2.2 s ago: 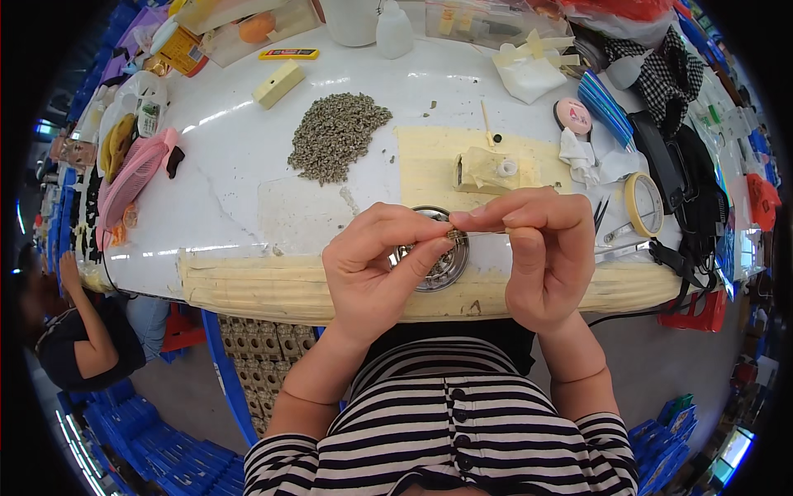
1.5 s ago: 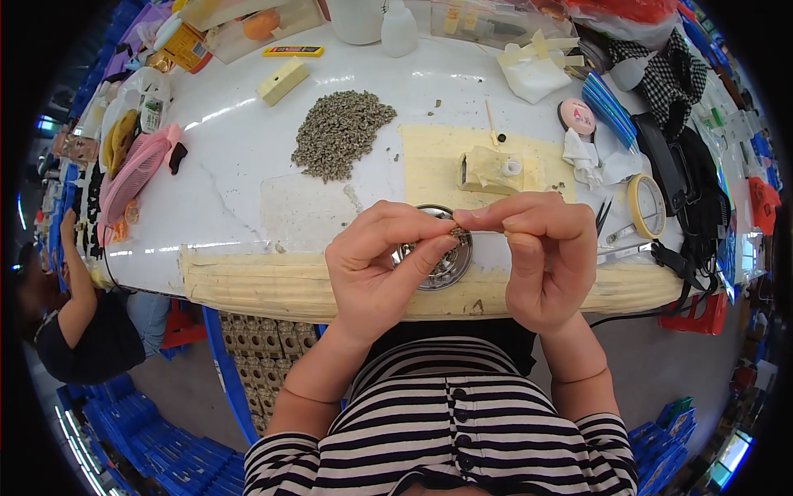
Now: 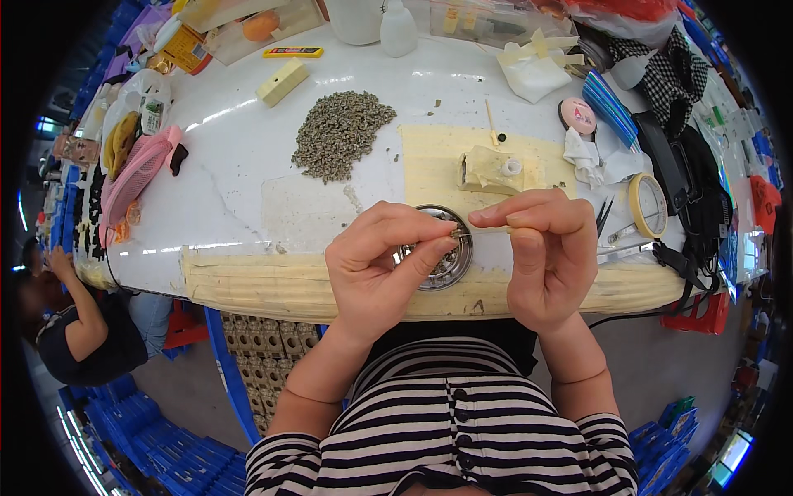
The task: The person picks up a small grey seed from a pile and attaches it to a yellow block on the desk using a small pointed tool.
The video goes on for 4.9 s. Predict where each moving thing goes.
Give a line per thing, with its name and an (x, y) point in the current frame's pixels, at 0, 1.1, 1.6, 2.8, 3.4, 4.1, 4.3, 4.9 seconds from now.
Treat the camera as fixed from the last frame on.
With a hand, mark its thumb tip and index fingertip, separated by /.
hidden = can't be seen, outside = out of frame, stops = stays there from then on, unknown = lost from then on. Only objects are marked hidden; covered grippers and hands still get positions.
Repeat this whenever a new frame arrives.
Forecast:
small grey seed-like piece: (457, 232) (453, 239) (463, 242) (467, 241) (459, 236) (461, 238) (467, 247) (461, 243)
thin wooden applicator stick: (492, 229) (527, 165) stops
left hand: (446, 248)/(445, 228) (447, 254)/(444, 230) (453, 250)/(450, 233) (451, 251)/(452, 235) (449, 248)/(447, 231) (452, 250)/(450, 236) (455, 253)/(456, 242) (451, 253)/(450, 239)
right hand: (502, 232)/(509, 217) (525, 181)/(533, 157) (465, 246)/(464, 237) (461, 259)/(463, 234) (463, 258)/(462, 232) (465, 262)/(465, 235) (463, 262)/(461, 241) (470, 261)/(460, 236)

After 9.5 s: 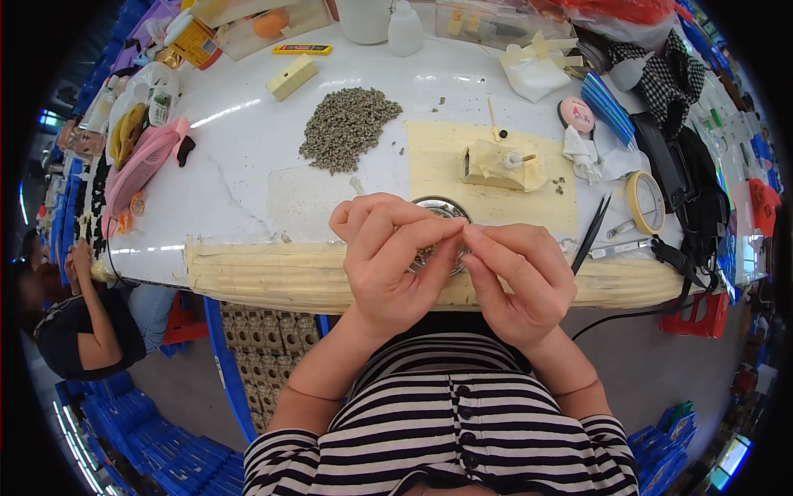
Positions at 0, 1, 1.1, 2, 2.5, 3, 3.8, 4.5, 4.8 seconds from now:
left hand: (456, 234)/(457, 224) (458, 243)/(460, 231) (463, 250)/(467, 235) (460, 245)/(466, 235) (458, 243)/(464, 236) (459, 243)/(461, 236) (460, 242)/(465, 231) (461, 244)/(463, 233) (451, 233)/(452, 226)
right hand: (468, 248)/(473, 229) (474, 248)/(474, 228) (473, 251)/(468, 231) (475, 248)/(469, 228) (476, 247)/(477, 231) (468, 250)/(467, 231) (477, 242)/(478, 228) (481, 237)/(476, 229) (471, 250)/(472, 225)

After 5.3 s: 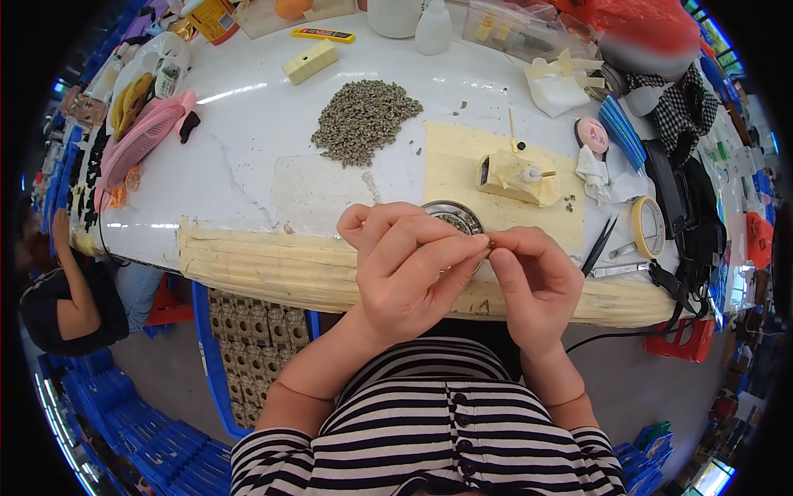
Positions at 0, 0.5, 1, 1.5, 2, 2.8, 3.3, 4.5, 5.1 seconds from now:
right hand: (488, 257)/(489, 235) (483, 259)/(478, 231) (480, 259)/(486, 235) (480, 255)/(484, 238) (491, 248)/(477, 248) (491, 259)/(494, 244) (485, 263)/(481, 246) (481, 263)/(481, 242) (476, 268)/(492, 240)

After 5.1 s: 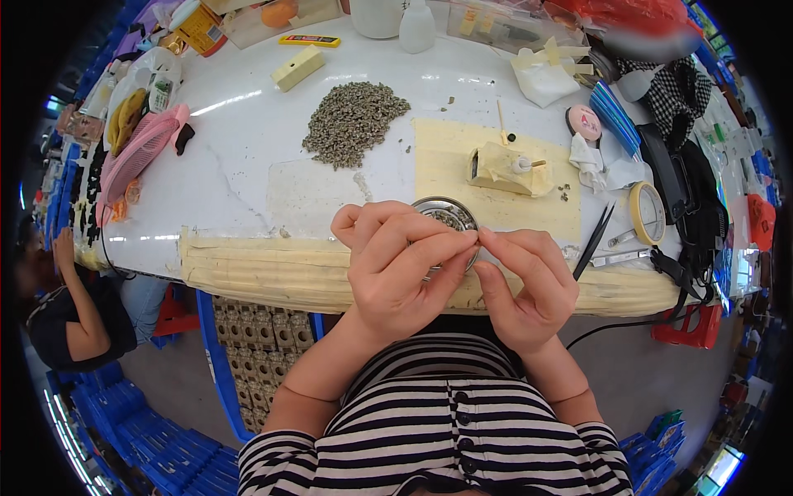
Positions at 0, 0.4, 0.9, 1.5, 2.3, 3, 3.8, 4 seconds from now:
right hand: (470, 263)/(483, 234) (474, 259)/(483, 234) (480, 259)/(485, 239) (480, 261)/(485, 239) (490, 258)/(487, 238) (488, 261)/(485, 241) (480, 260)/(491, 243) (475, 260)/(488, 241)

